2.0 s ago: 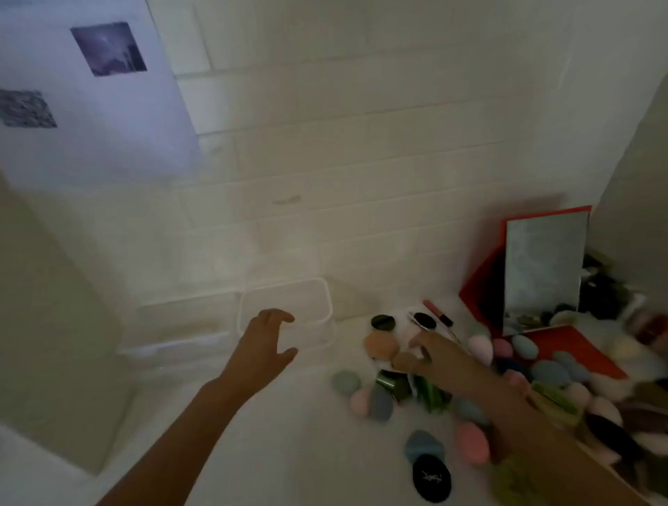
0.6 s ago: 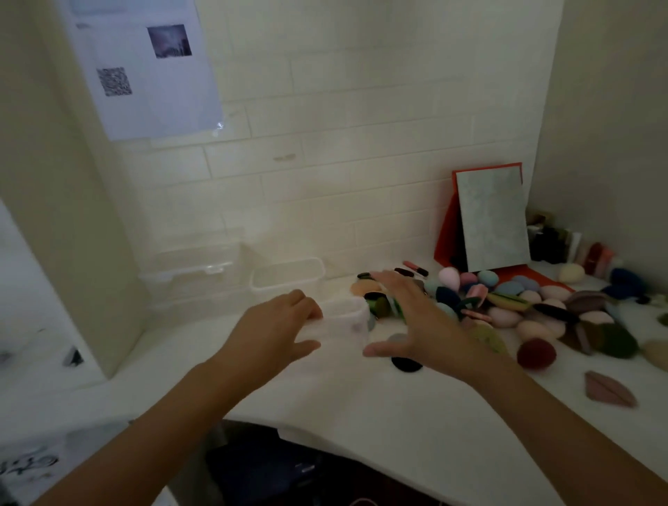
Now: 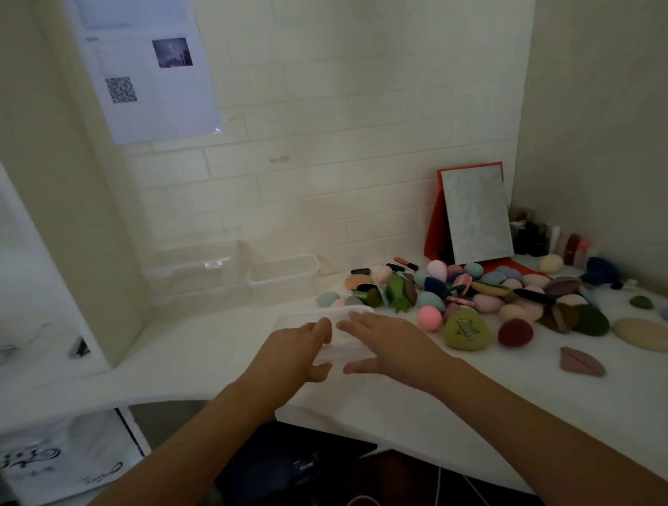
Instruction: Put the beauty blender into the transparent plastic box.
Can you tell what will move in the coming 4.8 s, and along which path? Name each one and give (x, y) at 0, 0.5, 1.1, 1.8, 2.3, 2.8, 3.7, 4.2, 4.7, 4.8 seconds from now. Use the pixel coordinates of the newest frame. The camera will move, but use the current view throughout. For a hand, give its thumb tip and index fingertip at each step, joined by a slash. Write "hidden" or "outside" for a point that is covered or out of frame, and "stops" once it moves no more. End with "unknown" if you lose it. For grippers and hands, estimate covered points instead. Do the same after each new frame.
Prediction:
transparent plastic box with hinged lid: (330, 338) (322, 332) (328, 343) (338, 343) (323, 340) (324, 341) (326, 349) (327, 359) (315, 339) (315, 340)
bright pink beauty blender: (429, 318) (429, 318) (429, 318) (429, 318) (429, 318) (429, 318) (394, 282) (291, 356) (281, 337) (281, 337)
left hand: (337, 356)/(332, 328) (320, 330)/(307, 309) (318, 358)/(305, 353) (323, 308)/(320, 307) (283, 242)/(280, 253) (277, 321)/(283, 322) (267, 305)/(271, 304) (265, 306)/(272, 304) (281, 319)/(283, 309) (280, 325)/(282, 305)
right hand: (341, 365)/(333, 317) (333, 337)/(338, 312) (344, 357)/(342, 328) (359, 341)/(374, 299) (361, 340)/(364, 334) (361, 340)/(365, 334) (391, 292)/(396, 266) (298, 368)/(287, 345) (285, 333)/(282, 325) (282, 333)/(284, 324)

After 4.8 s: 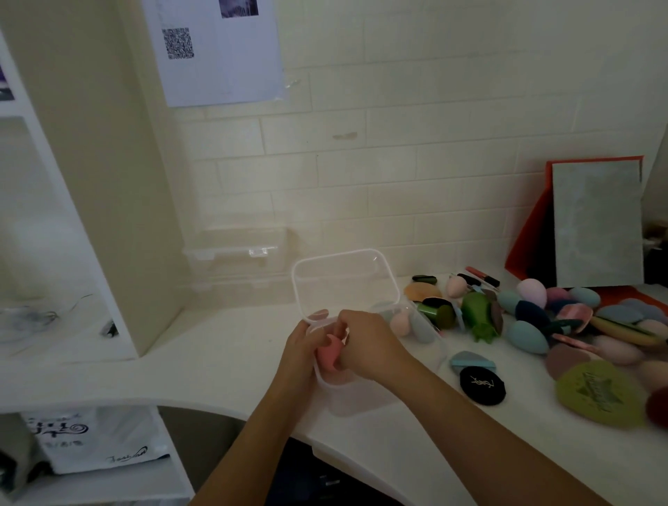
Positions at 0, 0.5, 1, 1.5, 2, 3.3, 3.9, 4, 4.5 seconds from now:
transparent plastic box with hinged lid: (373, 365) (366, 371) (329, 362) (332, 360) (338, 361) (360, 370) (313, 370) (308, 371) (327, 371)
bright pink beauty blender: (330, 354) (323, 364) (283, 365) (284, 363) (292, 365) (315, 352) (272, 364) (265, 365) (286, 363)
pale peach-pink beauty blender: (401, 322) (401, 322) (401, 322) (401, 333) (378, 286) (318, 375) (272, 390) (264, 390) (289, 387)
gray-green beauty blender: (385, 310) (385, 310) (385, 310) (385, 310) (385, 310) hidden (353, 334) (349, 337) (344, 301)
left hand: (332, 341)/(334, 313) (328, 360)/(345, 345) (279, 362)/(299, 341) (284, 360)/(298, 337) (291, 362)/(304, 336) (315, 374)/(340, 344) (266, 384)/(283, 348) (259, 385)/(277, 349) (285, 382)/(298, 345)
right hand: (331, 350)/(335, 339) (341, 359)/(332, 349) (410, 303)/(411, 288) (394, 329)/(409, 320) (367, 278)/(376, 272) (319, 344)/(324, 339) (363, 332)/(345, 317) (355, 336)/(340, 328) (349, 319)/(333, 290)

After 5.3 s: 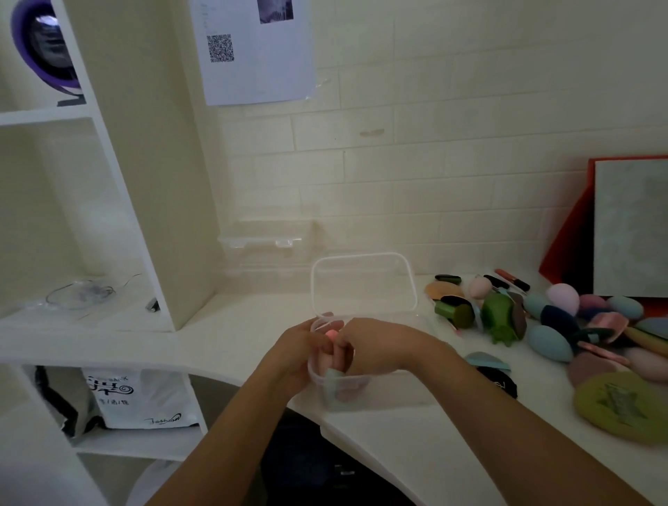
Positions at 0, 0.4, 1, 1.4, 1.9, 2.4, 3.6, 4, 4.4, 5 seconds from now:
transparent plastic box with hinged lid: (371, 376) (386, 379) (401, 375) (412, 374) (410, 376) (413, 381) (413, 392) (429, 386) (428, 387) (427, 394)
bright pink beauty blender: (332, 336) (346, 343) hidden hidden hidden hidden hidden hidden hidden hidden
pale peach-pink beauty blender: (326, 361) (341, 363) hidden hidden hidden hidden hidden hidden hidden hidden
gray-green beauty blender: (336, 384) (345, 392) (383, 411) stops
dark red beauty blender: hidden outside outside (620, 407) (509, 375) (413, 346) (399, 379) stops
peach beauty blender: hidden outside outside outside outside outside outside (632, 392) (552, 383) (433, 369)
left hand: (339, 340)/(343, 327) (335, 339)/(331, 328) (384, 368)/(385, 390) (404, 373)/(399, 388) (395, 376)/(399, 389) (402, 381)/(394, 397) (411, 391)/(422, 368) (411, 392)/(418, 373) (410, 393)/(420, 373) (417, 395)/(424, 368)
right hand: (339, 375)/(336, 378) (358, 385)/(356, 384) (459, 320)/(461, 314) (606, 373)/(634, 352) (654, 387)/(651, 363) (409, 324)/(408, 309) (408, 355)/(403, 353) (589, 314)/(599, 306) outside (439, 382)/(414, 346)

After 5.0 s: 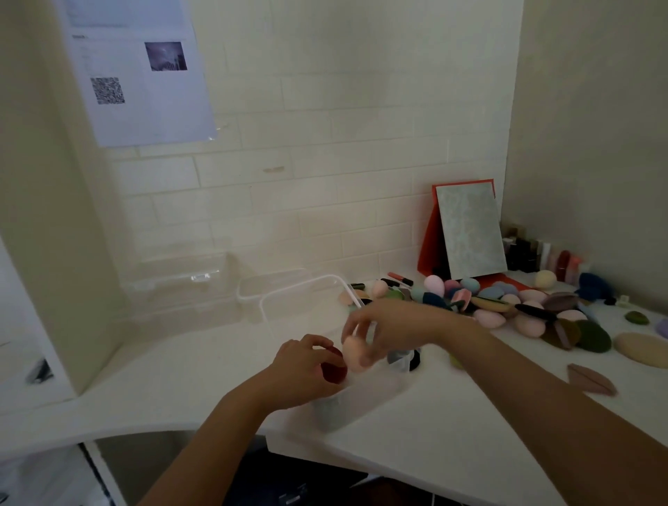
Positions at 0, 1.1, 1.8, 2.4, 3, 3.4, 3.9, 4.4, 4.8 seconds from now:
transparent plastic box with hinged lid: (355, 378) (337, 358) (338, 354) (337, 366) (340, 367) (339, 368) (337, 364) (339, 355) (338, 354)
dark red beauty blender: (333, 366) (315, 351) (315, 350) (314, 349) hidden hidden hidden hidden hidden
peach beauty blender: (356, 353) (327, 357) (328, 355) (326, 351) (327, 351) (326, 351) (331, 351) stops
light blue beauty blender: hidden hidden hidden (342, 357) (334, 364) (334, 365) (338, 383) stops
pale blue-green beauty blender: (419, 294) (419, 294) (419, 294) (419, 294) (419, 294) (419, 294) (419, 294) (407, 286) (395, 278)
left hand: (347, 380)/(349, 358) (330, 358)/(338, 354) (327, 358)/(337, 352) (331, 353)/(332, 353) (331, 357)/(334, 348) (332, 351)/(333, 345) (335, 346)/(334, 341) (332, 350)/(334, 343) (334, 354)/(340, 344)
right hand: (362, 363)/(339, 341) (339, 322)/(335, 320) (418, 290)/(419, 284) (347, 349)/(326, 356) (346, 363)/(345, 353) (344, 370)/(333, 353) (337, 355)/(339, 372) (414, 279)/(412, 275) (418, 290)/(417, 284)

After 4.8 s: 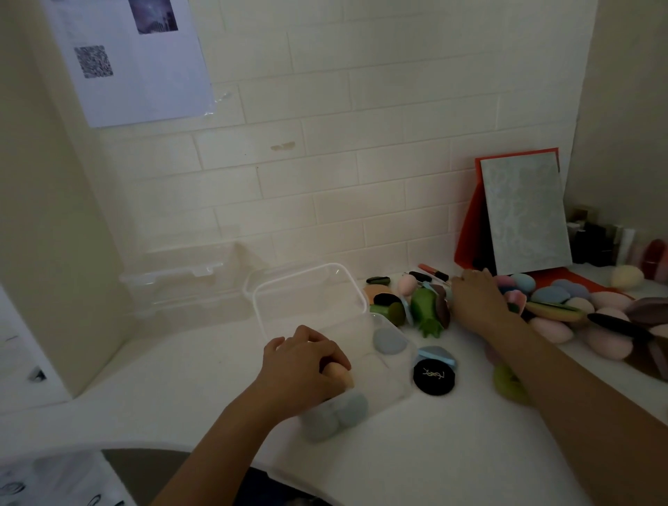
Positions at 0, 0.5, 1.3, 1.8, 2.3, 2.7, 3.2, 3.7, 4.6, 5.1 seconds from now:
pale blue-green beauty blender: (422, 275) (400, 263) (368, 374) (377, 385) (381, 386) (381, 385) (382, 386) (382, 386) (382, 391) (383, 383)
light lilac-pink beauty blender: (476, 288) (476, 288) (476, 288) (476, 288) (461, 276) (450, 267) (438, 257) (381, 339) (373, 362) (374, 358)
left hand: (344, 371)/(352, 358) (339, 362)/(352, 357) (339, 358)/(350, 353) (342, 366)/(371, 354) (345, 372)/(373, 367) (350, 372)/(373, 370) (348, 373)/(371, 370) (347, 375)/(373, 374) (351, 370)/(370, 372) (375, 365)/(375, 340)
right hand: (454, 289)/(453, 281) (390, 272)/(377, 250) (368, 375)/(358, 367) (373, 348)/(368, 348) (442, 254)/(444, 261) (450, 288)/(466, 283) (422, 257)/(427, 242) (377, 352)/(354, 322) (366, 368)/(366, 352) (381, 349)/(371, 343)

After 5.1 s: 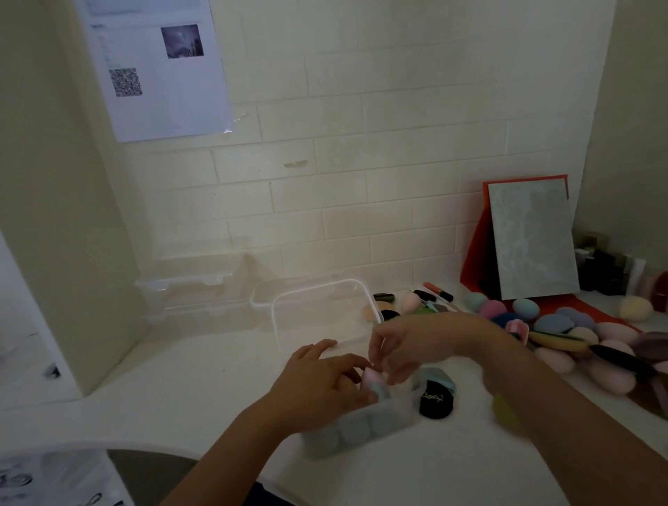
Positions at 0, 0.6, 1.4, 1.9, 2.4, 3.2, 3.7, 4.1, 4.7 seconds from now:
transparent plastic box with hinged lid: (357, 396) (360, 387) (362, 395) (363, 397) (364, 399) (359, 390) (357, 392) (347, 392) (326, 389)
pale blue-green beauty blender: (380, 403) (379, 395) (381, 397) (384, 400) (390, 413) stops
pale pink beauty blender: (409, 303) (392, 315) (368, 333) (367, 361) hidden hidden hidden hidden hidden
navy blue beauty blender: (474, 337) (474, 337) (474, 337) (474, 337) (474, 337) (472, 336) (403, 343) (387, 361) (356, 368)
left hand: (373, 384)/(374, 359) (378, 389)/(370, 360) (377, 388)/(371, 361) (375, 389)/(373, 367) (382, 389)/(373, 370) (406, 364)/(403, 371) (402, 384)/(388, 392) (394, 386)/(391, 379) (369, 389)/(369, 372)
right hand: (380, 369)/(371, 362) (398, 308)/(398, 309) (368, 341)/(361, 320) (365, 356)/(368, 357) (369, 364)/(359, 361) (477, 337)/(463, 315) (393, 351)/(385, 335) (392, 366)/(381, 361) (353, 365)/(343, 347)

